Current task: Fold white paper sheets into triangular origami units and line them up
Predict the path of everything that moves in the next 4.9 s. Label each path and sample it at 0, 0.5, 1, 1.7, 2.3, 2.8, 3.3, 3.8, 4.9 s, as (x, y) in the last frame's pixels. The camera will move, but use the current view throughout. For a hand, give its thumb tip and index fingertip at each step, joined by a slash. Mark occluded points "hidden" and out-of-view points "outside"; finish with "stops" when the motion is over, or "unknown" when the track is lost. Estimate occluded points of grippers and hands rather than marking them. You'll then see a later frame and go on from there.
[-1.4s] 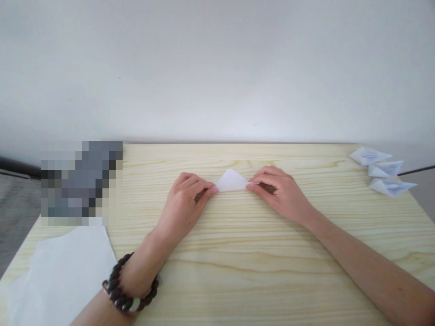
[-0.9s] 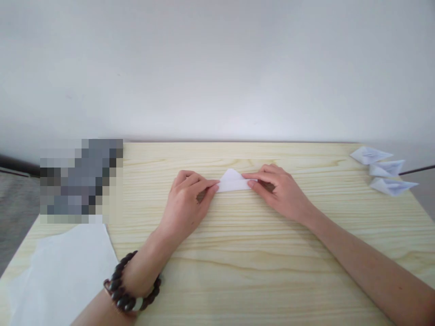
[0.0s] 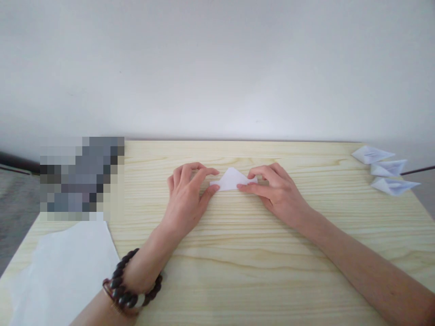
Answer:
partly folded white origami paper: (232, 180) (232, 181) (232, 183) (237, 197) (237, 195) (238, 193) (238, 193) (239, 192) (237, 194)
left hand: (214, 185)/(217, 173) (214, 184)/(217, 181) (223, 194)/(231, 186) (227, 200)/(235, 198) (218, 192)/(226, 196) (216, 192)/(223, 192) (217, 191)/(223, 192) (208, 189)/(218, 187) (222, 194)/(227, 192)
right hand: (253, 187)/(238, 189) (256, 188)/(241, 191) (247, 195)/(240, 191) (246, 203)/(241, 201) (254, 196)/(251, 198) (257, 193)/(255, 196) (257, 194)/(256, 197) (261, 192)/(258, 195) (255, 198)/(250, 199)

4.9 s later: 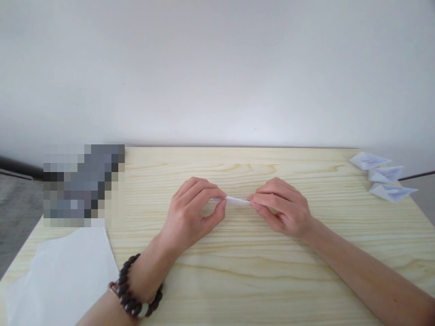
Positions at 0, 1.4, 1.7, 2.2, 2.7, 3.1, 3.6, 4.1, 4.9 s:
partly folded white origami paper: (237, 201) (238, 201) (240, 201) (240, 199) (239, 207) (240, 213) (242, 203) (234, 208) (241, 214)
left hand: (221, 200)/(226, 199) (219, 203)/(228, 204) (218, 203)/(231, 205) (216, 206)/(228, 203) (230, 210)/(236, 209) (232, 212)/(237, 215) (217, 198)/(224, 200) (212, 204)/(227, 202) (235, 213)/(239, 215)
right hand: (255, 205)/(250, 206) (258, 199)/(253, 200) (259, 195)/(256, 195) (260, 194)/(256, 195) (250, 210)/(246, 208) (249, 216)/(241, 215) (260, 201)/(252, 204) (256, 201)/(252, 204) (248, 217)/(244, 215)

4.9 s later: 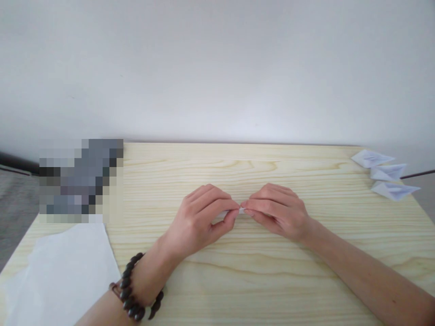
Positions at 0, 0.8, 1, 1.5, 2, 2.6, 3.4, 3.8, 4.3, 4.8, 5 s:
partly folded white origami paper: (241, 211) (253, 195) (246, 199) (234, 197) (233, 197) (233, 197) (237, 195) (238, 198) (238, 193) stops
left hand: (235, 210)/(239, 212) (215, 191)/(217, 194) (215, 192)/(222, 192) (221, 193)/(223, 198) (217, 191)/(220, 199) (240, 220)/(237, 194) (222, 193)/(228, 190) (223, 200)/(235, 202) (225, 200)/(234, 197) (227, 201)/(233, 199) (228, 205)/(234, 201)
right hand: (248, 214)/(244, 212) (267, 188)/(265, 192) (261, 191)/(258, 194) (258, 188)/(256, 195) (263, 184)/(251, 180) (249, 199)/(246, 194) (258, 191)/(256, 187) (257, 194)/(254, 194) (258, 193)/(254, 190) (252, 201)/(245, 196) (250, 201)/(244, 194)

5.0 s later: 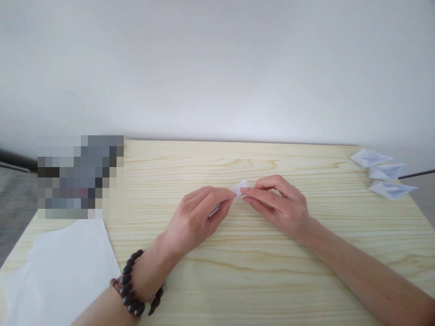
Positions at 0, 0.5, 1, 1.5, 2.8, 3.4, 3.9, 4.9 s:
partly folded white origami paper: (237, 191) (239, 195) (239, 196) (239, 195) (237, 185) (237, 186) (234, 180) (236, 194)
left hand: (227, 202)/(233, 198) (231, 209)/(238, 210) (232, 207)/(237, 204) (233, 208)/(238, 209) (225, 193)/(229, 184) (225, 194)/(225, 192) (218, 187)/(218, 182) (220, 196)/(230, 198)
right hand: (249, 199)/(243, 192) (251, 200)/(245, 201) (250, 202)/(247, 203) (249, 204)/(247, 206) (251, 188)/(248, 188) (250, 191)/(250, 184) (255, 185)/(255, 185) (249, 204)/(242, 203)

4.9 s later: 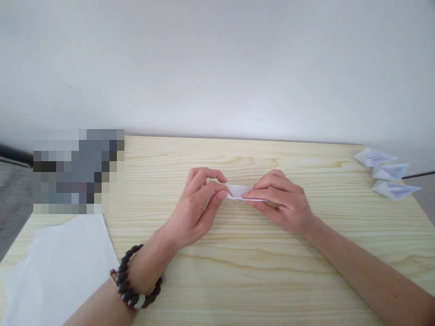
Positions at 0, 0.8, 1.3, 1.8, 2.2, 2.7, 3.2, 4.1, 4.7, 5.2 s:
partly folded white origami paper: (238, 192) (240, 191) (238, 194) (240, 193) (242, 191) (238, 181) (235, 186) (237, 189) (227, 198) (220, 219)
left hand: (221, 194)/(232, 196) (229, 194)/(229, 186) (234, 200)/(225, 195) (229, 196)/(221, 199) (231, 199)/(229, 193) (221, 187)/(224, 189) (219, 191)/(226, 189) (231, 197)/(235, 195) (237, 202)/(236, 198) (237, 204)/(238, 207)
right hand: (250, 202)/(243, 200) (249, 202)/(246, 200) (249, 206)/(245, 204) (249, 204)/(246, 202) (250, 202)/(247, 200) (256, 183)/(253, 177) (258, 186)/(247, 186) (252, 191)/(255, 173) (253, 197)/(249, 191) (255, 207)/(243, 207)

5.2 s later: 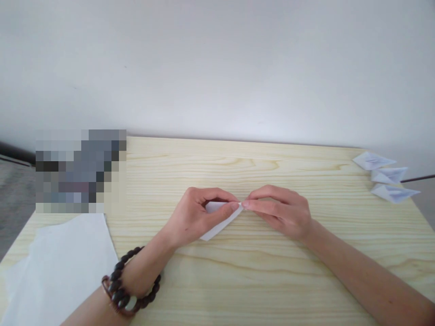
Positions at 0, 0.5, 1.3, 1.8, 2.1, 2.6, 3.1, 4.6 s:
partly folded white origami paper: (221, 220) (221, 227) (223, 231) (224, 228) (239, 183) (241, 195) (246, 198) (247, 194)
left hand: (237, 205)/(239, 208) (237, 204)/(238, 212) (238, 211)/(240, 217) (237, 206)/(239, 215) (233, 197)/(225, 185) (234, 199)/(229, 192) (235, 200)/(225, 195) (229, 194)/(228, 191)
right hand: (255, 209)/(243, 208) (252, 215)/(239, 212) (247, 213)/(254, 221) (252, 208)/(254, 218) (268, 182)/(264, 191) (255, 195)/(253, 191) (255, 204)/(258, 201) (251, 199)/(249, 183)

